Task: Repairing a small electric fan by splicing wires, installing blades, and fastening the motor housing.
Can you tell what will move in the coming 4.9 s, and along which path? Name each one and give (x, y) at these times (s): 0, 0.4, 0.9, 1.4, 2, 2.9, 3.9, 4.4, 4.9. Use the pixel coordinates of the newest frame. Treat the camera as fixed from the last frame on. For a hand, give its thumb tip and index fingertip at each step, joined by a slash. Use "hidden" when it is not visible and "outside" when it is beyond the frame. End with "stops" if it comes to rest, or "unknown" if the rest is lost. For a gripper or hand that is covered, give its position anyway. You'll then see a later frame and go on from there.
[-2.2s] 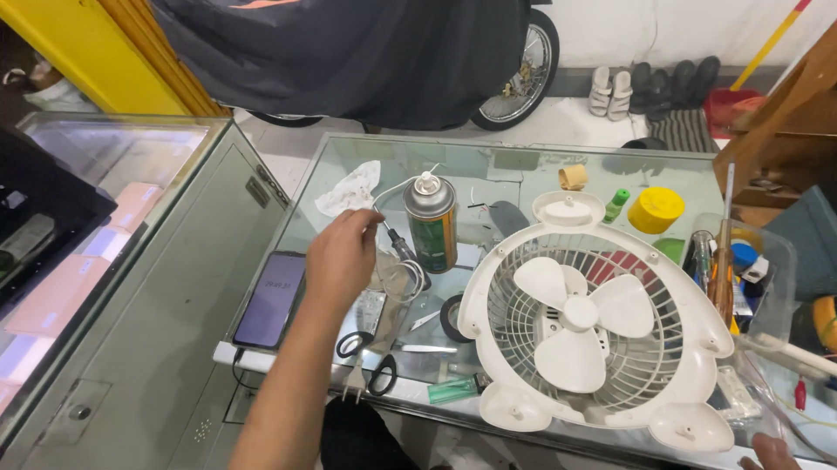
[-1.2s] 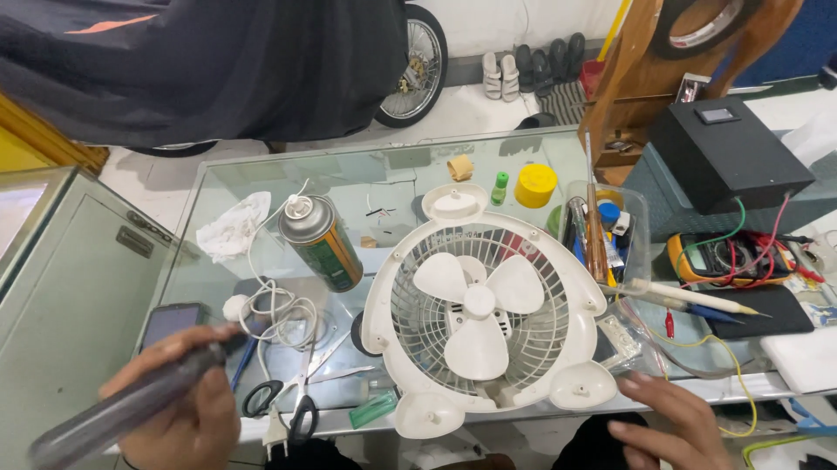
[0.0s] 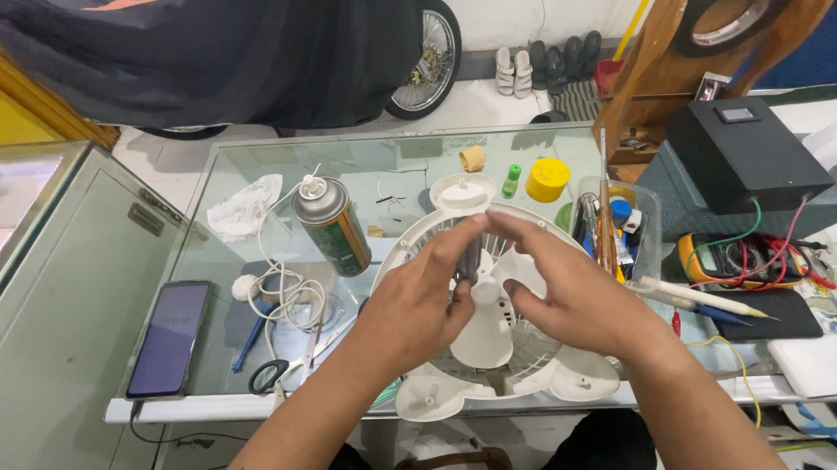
dark-handled screwdriver: (469, 258) (468, 268) (473, 259) (479, 256) (498, 251) (484, 255) (501, 267) (498, 274) (486, 279)
left hand: (456, 286)/(476, 217) (505, 262)/(492, 242) (493, 250)/(488, 235) (501, 252)/(491, 231) (527, 246)/(517, 217) (486, 191)/(493, 232) (485, 180)/(490, 249) (507, 226)/(479, 270) (477, 196)/(449, 253)
right hand: (507, 289)/(486, 218) (474, 286)/(470, 270) (464, 288)/(443, 257) (479, 312)/(485, 297) (482, 298)/(468, 276) (473, 316)/(475, 300) (484, 312)/(469, 291) stops

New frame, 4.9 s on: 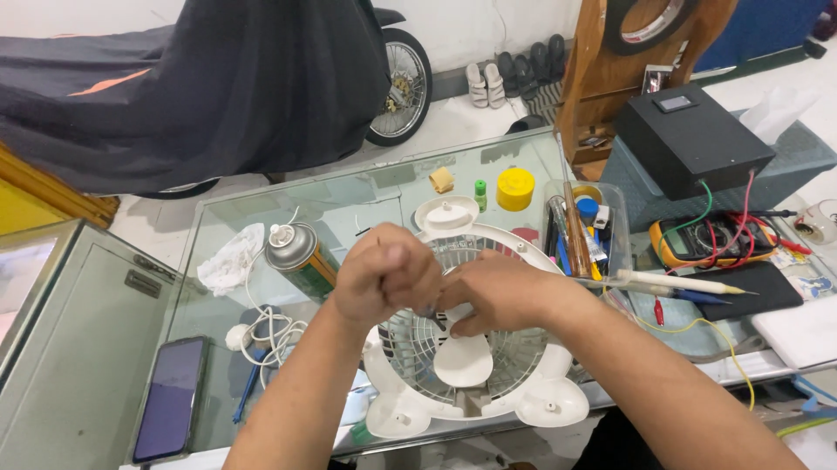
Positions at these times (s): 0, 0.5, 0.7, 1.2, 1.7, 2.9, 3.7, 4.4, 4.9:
dark-handled screwdriver: (426, 305) (433, 287) (427, 300) hidden hidden (429, 285) (415, 273) (420, 287) (424, 286)
left hand: (410, 229)/(398, 283) (418, 218)/(431, 253) (423, 250)/(419, 293) (448, 280)/(430, 292) (431, 292)/(421, 302) (443, 276)/(444, 253) (426, 257)/(435, 250) (409, 233)/(434, 241) (425, 227)/(442, 251)
right hand: (452, 336)/(439, 316) (450, 334)/(441, 316) (453, 332)/(447, 317) (451, 337)/(447, 324) (459, 338)/(443, 322) (457, 337)/(460, 329) (450, 343)/(453, 319) (448, 337)/(445, 318) (448, 336)/(444, 318)

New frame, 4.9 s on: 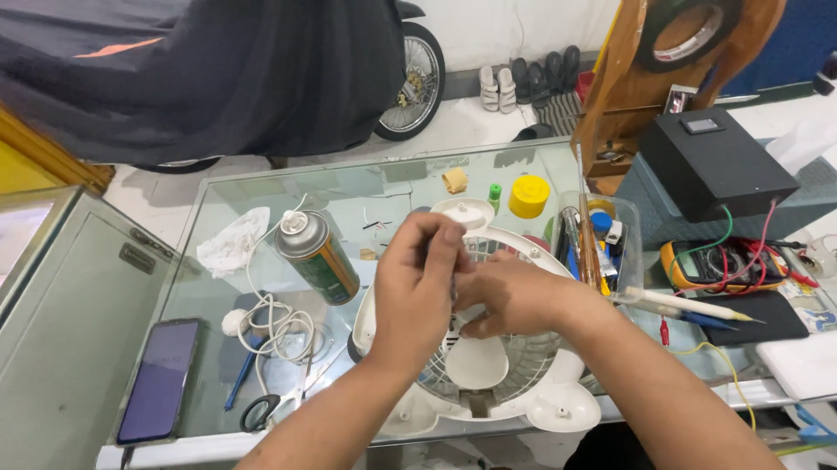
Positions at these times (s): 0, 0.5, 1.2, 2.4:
dark-handled screwdriver: (452, 287) (450, 293) (465, 313) (282, 381)
small white electric fan: (473, 320) (475, 320) (478, 328) (470, 339)
left hand: (460, 227)/(473, 253) (464, 236)/(476, 272) (462, 259)/(451, 307) (69, 363)/(149, 392)
right hand: (462, 339)/(458, 320) (467, 335)/(457, 320) (476, 340)/(454, 326) (454, 353)/(424, 308)

